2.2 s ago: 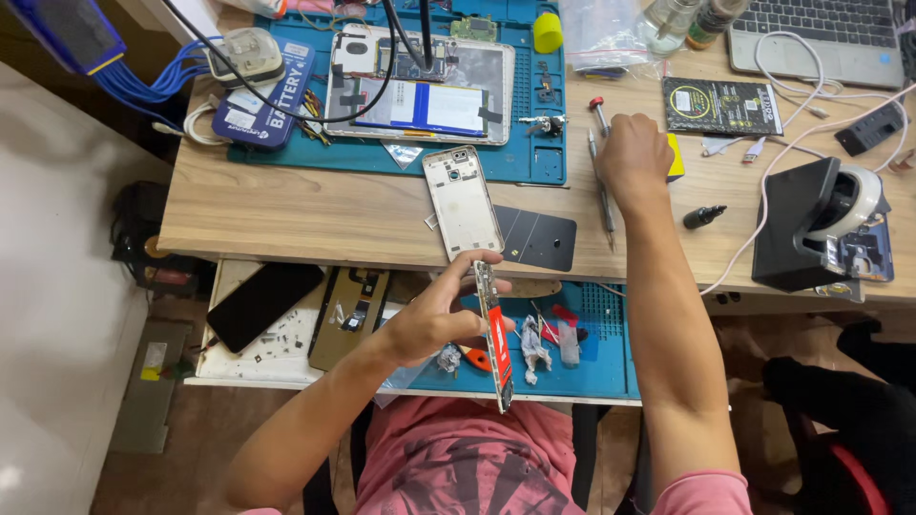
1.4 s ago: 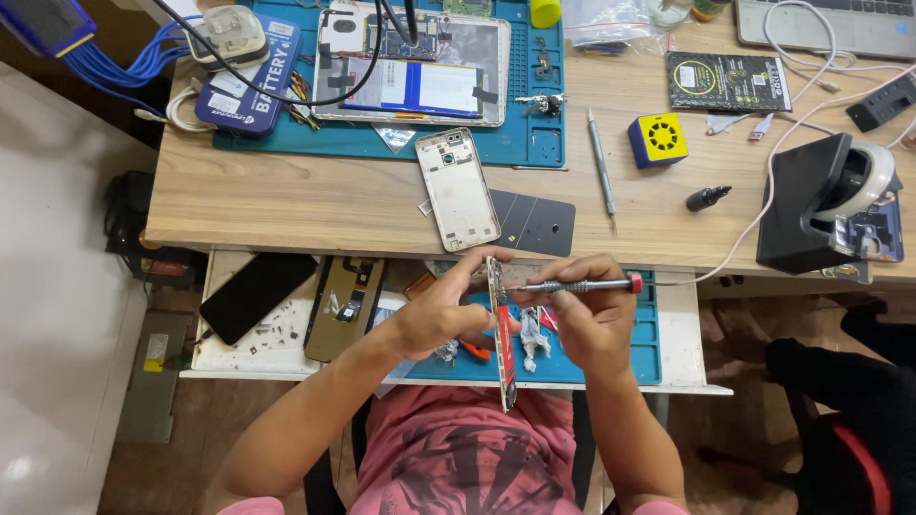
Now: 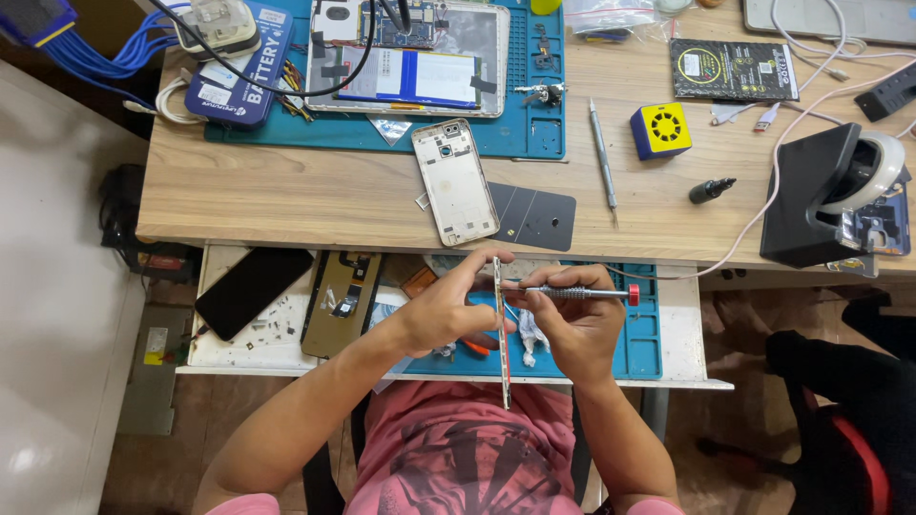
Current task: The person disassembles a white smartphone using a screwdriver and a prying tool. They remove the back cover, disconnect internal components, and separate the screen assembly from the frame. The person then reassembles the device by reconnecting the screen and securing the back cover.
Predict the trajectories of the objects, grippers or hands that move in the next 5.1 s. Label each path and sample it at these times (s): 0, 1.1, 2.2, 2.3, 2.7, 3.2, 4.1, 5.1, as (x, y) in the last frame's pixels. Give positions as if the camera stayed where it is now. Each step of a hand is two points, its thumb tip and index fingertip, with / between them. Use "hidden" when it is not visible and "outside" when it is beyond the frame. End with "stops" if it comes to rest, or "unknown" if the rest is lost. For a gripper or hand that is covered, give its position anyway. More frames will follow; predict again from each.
white smartphone with red battery: (502, 333) (502, 335) (503, 333) (509, 334) (523, 318) (515, 319) (504, 335) (506, 341)
red-capped screwdriver: (577, 293) (579, 295) (582, 298) (592, 296) (628, 272) (623, 271) (641, 303) (633, 326)
left hand: (499, 320)/(517, 258) (502, 323)/(515, 261) (504, 311)/(516, 252) (507, 309)/(518, 247) (532, 285)/(526, 238) (524, 289)/(518, 242) (503, 307)/(534, 236) (498, 316)/(538, 246)
right hand: (525, 292)/(551, 284) (525, 295)/(552, 287) (527, 295)/(556, 289) (542, 289)/(570, 282) (609, 265)/(626, 262) (601, 263)/(619, 260) (627, 302)/(629, 291) (620, 331)/(598, 320)

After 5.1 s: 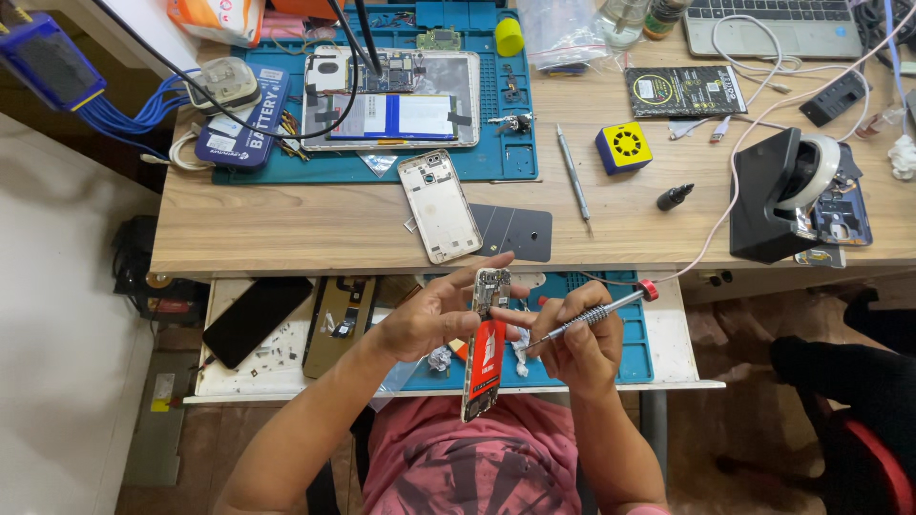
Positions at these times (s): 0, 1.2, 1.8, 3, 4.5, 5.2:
white smartphone with red battery: (485, 343) (488, 352) (488, 355) (490, 337) (485, 343) (413, 339)
red-capped screwdriver: (593, 315) (544, 292) (529, 292) (554, 286) (552, 278) (610, 175)
left hand: (474, 318)/(510, 256) (472, 332)/(502, 256) (482, 337)/(510, 257) (500, 312)/(503, 316) (490, 313)/(501, 321) (371, 306)/(438, 291)
right hand: (580, 320)/(563, 313) (508, 312)/(509, 271) (499, 317)/(496, 274) (503, 302)/(508, 272) (499, 300)/(503, 271) (620, 190)/(622, 178)

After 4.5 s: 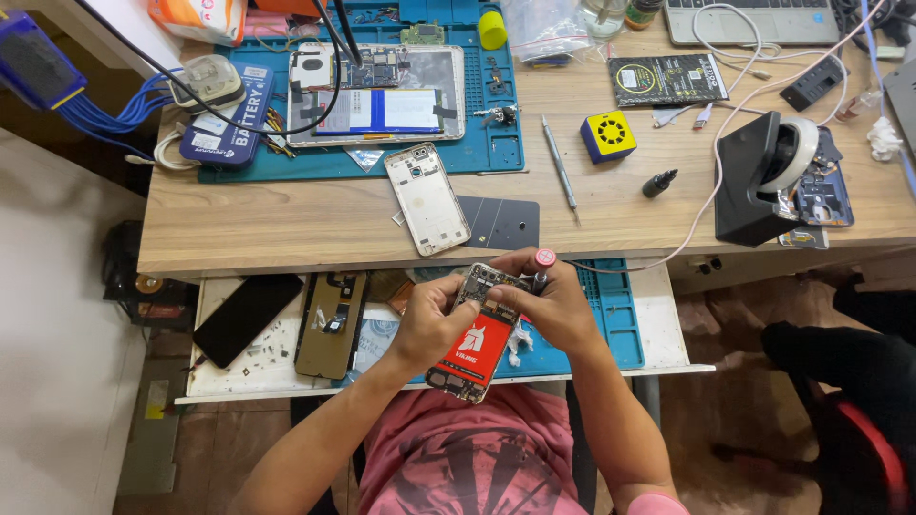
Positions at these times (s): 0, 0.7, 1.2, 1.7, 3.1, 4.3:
white smartphone with red battery: (477, 335) (404, 334) (376, 314) (374, 319) (396, 261) (378, 266)
red-capped screwdriver: (541, 269) (596, 167) (603, 178) stops
gold phone back cover: (426, 199) (426, 199) (426, 199) (426, 199) (437, 211) (470, 240)
left hand: (480, 305)/(491, 312) (362, 302)/(428, 286) (350, 290)/(369, 286) (342, 290)/(371, 282) (391, 243)/(376, 235) (380, 253)/(358, 229)
right hand: (489, 292)/(493, 263) (607, 181)/(608, 170) (394, 445)/(376, 450) outside (462, 216)/(465, 180) (485, 265)/(490, 251)

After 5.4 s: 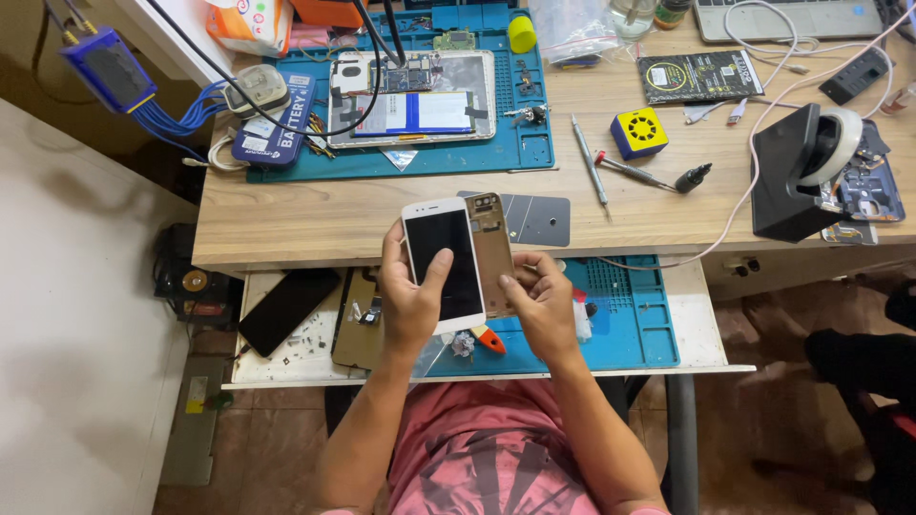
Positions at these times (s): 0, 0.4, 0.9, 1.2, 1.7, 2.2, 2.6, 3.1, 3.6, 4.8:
white smartphone with red battery: (444, 265) (460, 264) (461, 264) (464, 267) (458, 279) (455, 263) (456, 272) (464, 282) (489, 289) (497, 263)
left hand: (446, 248)/(419, 214) (454, 248)/(416, 211) (446, 249)/(417, 218) (454, 252)/(410, 217) (418, 229)/(442, 221) (386, 232)/(404, 212) (396, 240)/(413, 217) (412, 244)/(421, 235) (433, 262)/(445, 252) (496, 298)/(497, 306)
right hand: (501, 279)/(505, 258) (508, 276)/(503, 247) (513, 283)/(504, 251) (510, 284)/(507, 250) (505, 289)/(495, 256) (468, 306)/(504, 254) (472, 314)/(492, 271) (491, 316)/(513, 261) (544, 266)/(536, 260) (532, 270)/(519, 281)

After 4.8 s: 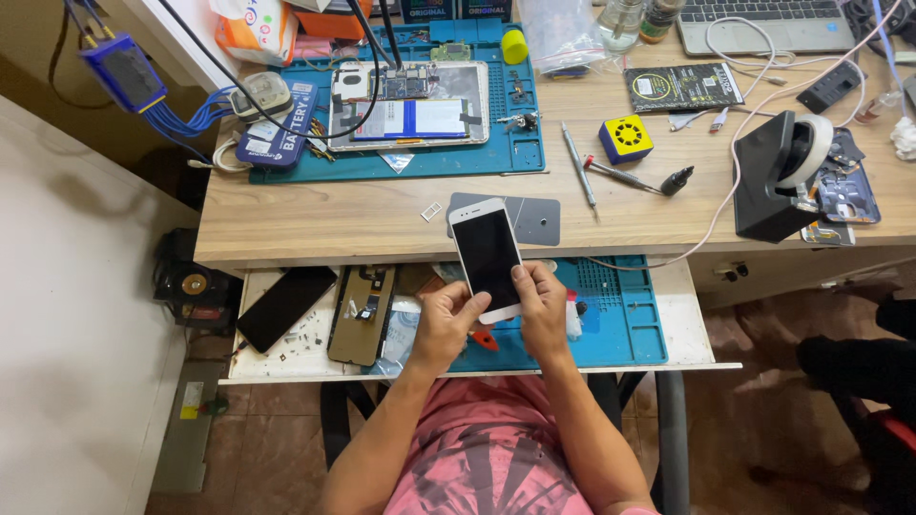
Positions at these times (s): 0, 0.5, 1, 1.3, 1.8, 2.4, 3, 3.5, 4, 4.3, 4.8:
white smartphone with red battery: (490, 260) (464, 242) (462, 269) (458, 284) (466, 287) (466, 310) (469, 301) (470, 303) (467, 316) (481, 333) (485, 333)
left hand: (488, 294)/(489, 302) (469, 279)/(473, 284) (412, 246)/(419, 242) (412, 239)/(426, 243) (435, 245)/(447, 245) (467, 297)/(466, 277) (456, 283)/(453, 275) (453, 293)/(447, 278) (452, 295)/(450, 273) (467, 370)/(456, 292) (460, 356)/(458, 298)
right hand: (523, 267)/(511, 278) (507, 278)/(502, 298) (508, 296)/(507, 323) (505, 307)/(505, 327) (487, 298)/(490, 282) (482, 292)/(478, 286) (479, 297)/(480, 282) (491, 308)/(484, 304) (489, 317)/(477, 306) (505, 315)/(492, 313) (505, 310)/(492, 306)

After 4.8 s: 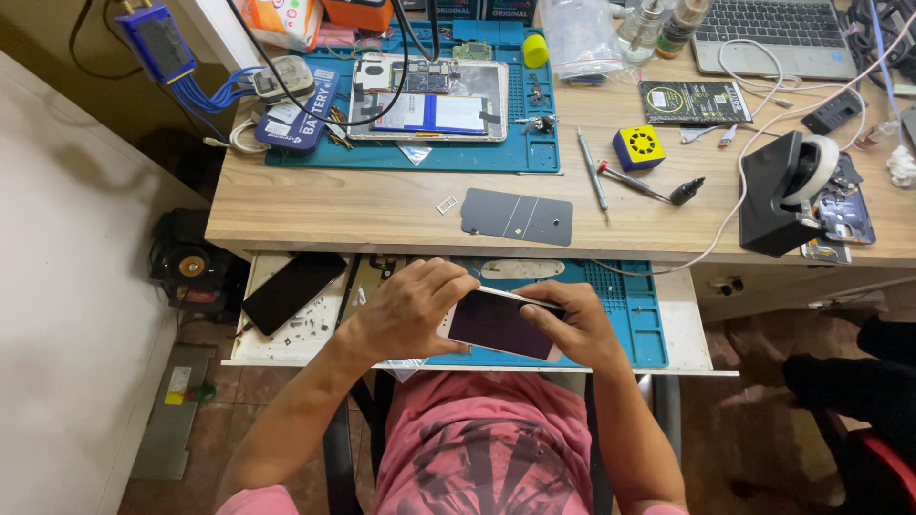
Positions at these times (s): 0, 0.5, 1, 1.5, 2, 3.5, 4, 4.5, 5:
white smartphone with red battery: (502, 323) (502, 324) (501, 326) (488, 289) (490, 332) (498, 340) (484, 321) (478, 326) (480, 330)
left hand: (474, 346)/(478, 287) (476, 344)/(480, 290) (469, 336)/(488, 296) (472, 281)/(465, 253) (486, 287)/(489, 280) (498, 297)/(488, 289) (482, 288)/(468, 275) (496, 300)/(470, 267) (490, 300)/(466, 273)
right hand: (524, 302)/(511, 298) (522, 305)/(509, 300) (520, 311)/(506, 303) (516, 304)/(514, 288) (521, 302)/(521, 248) (524, 321)/(491, 269) (496, 304)/(497, 293) (495, 311)/(491, 310) (496, 313)/(499, 312)

